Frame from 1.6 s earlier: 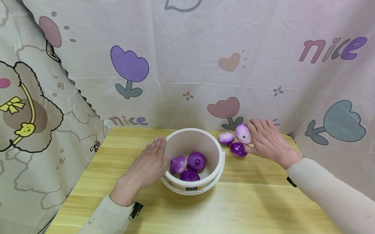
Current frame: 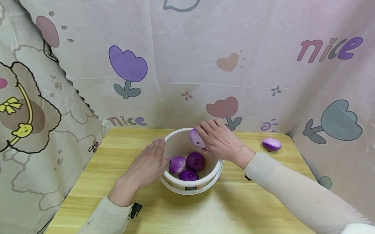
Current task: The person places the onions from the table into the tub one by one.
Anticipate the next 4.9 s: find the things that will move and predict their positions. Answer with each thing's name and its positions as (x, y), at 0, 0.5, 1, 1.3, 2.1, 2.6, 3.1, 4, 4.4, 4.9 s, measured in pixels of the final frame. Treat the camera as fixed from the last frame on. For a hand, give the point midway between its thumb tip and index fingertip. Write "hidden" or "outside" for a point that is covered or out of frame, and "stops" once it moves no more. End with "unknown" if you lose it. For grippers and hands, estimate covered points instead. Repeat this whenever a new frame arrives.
pale purple onion: (199, 138) (198, 138) (194, 147) (184, 153) stops
purple and white onion: (271, 144) (271, 144) (271, 144) (271, 144) (271, 144) (271, 144) (271, 144) (268, 144) (263, 138) (256, 134)
right hand: (196, 139) (195, 139) (194, 140) (195, 140) (213, 130) (254, 129) (266, 138) (270, 147) (265, 141) (257, 137)

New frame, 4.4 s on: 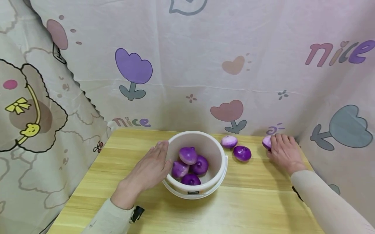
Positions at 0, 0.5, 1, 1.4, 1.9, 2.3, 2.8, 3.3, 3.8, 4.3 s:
purple and white onion: (269, 143) (261, 138) (253, 136) (243, 134) (225, 134) (207, 143) (205, 144) (205, 143) (205, 143) (201, 148)
right hand: (271, 146) (262, 141) (254, 138) (243, 135) (224, 135) (205, 144) (203, 146) (202, 145) (203, 144) (207, 144)

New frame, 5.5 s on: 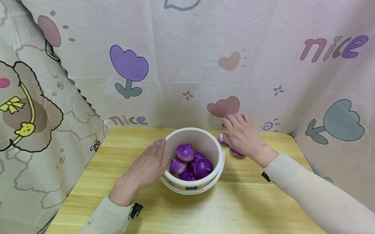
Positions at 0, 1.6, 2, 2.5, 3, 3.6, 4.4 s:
dark purple onion: (237, 152) (238, 150) (237, 147) (235, 138) (231, 127) (210, 136) (192, 151)
right hand: (222, 127) (238, 151) (238, 150) (236, 140) (233, 130) (212, 138) (193, 152)

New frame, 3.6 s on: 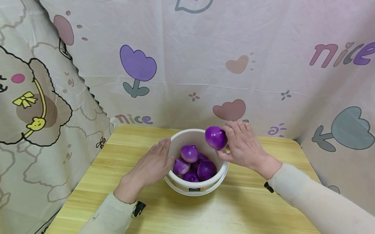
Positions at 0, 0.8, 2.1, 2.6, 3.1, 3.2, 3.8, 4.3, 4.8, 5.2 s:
dark purple onion: (216, 138) (197, 152) (187, 174) stops
right hand: (218, 140) (198, 153) (193, 159) (200, 146) (230, 127) (232, 127) (226, 136) (224, 142) (229, 140) (230, 138)

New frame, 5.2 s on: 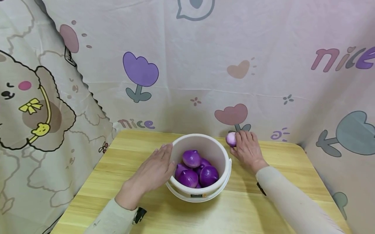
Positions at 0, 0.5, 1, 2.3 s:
small purple and white onion: (233, 139) (234, 135) (232, 131) hidden
right hand: (232, 142) (234, 137) (232, 133) unknown

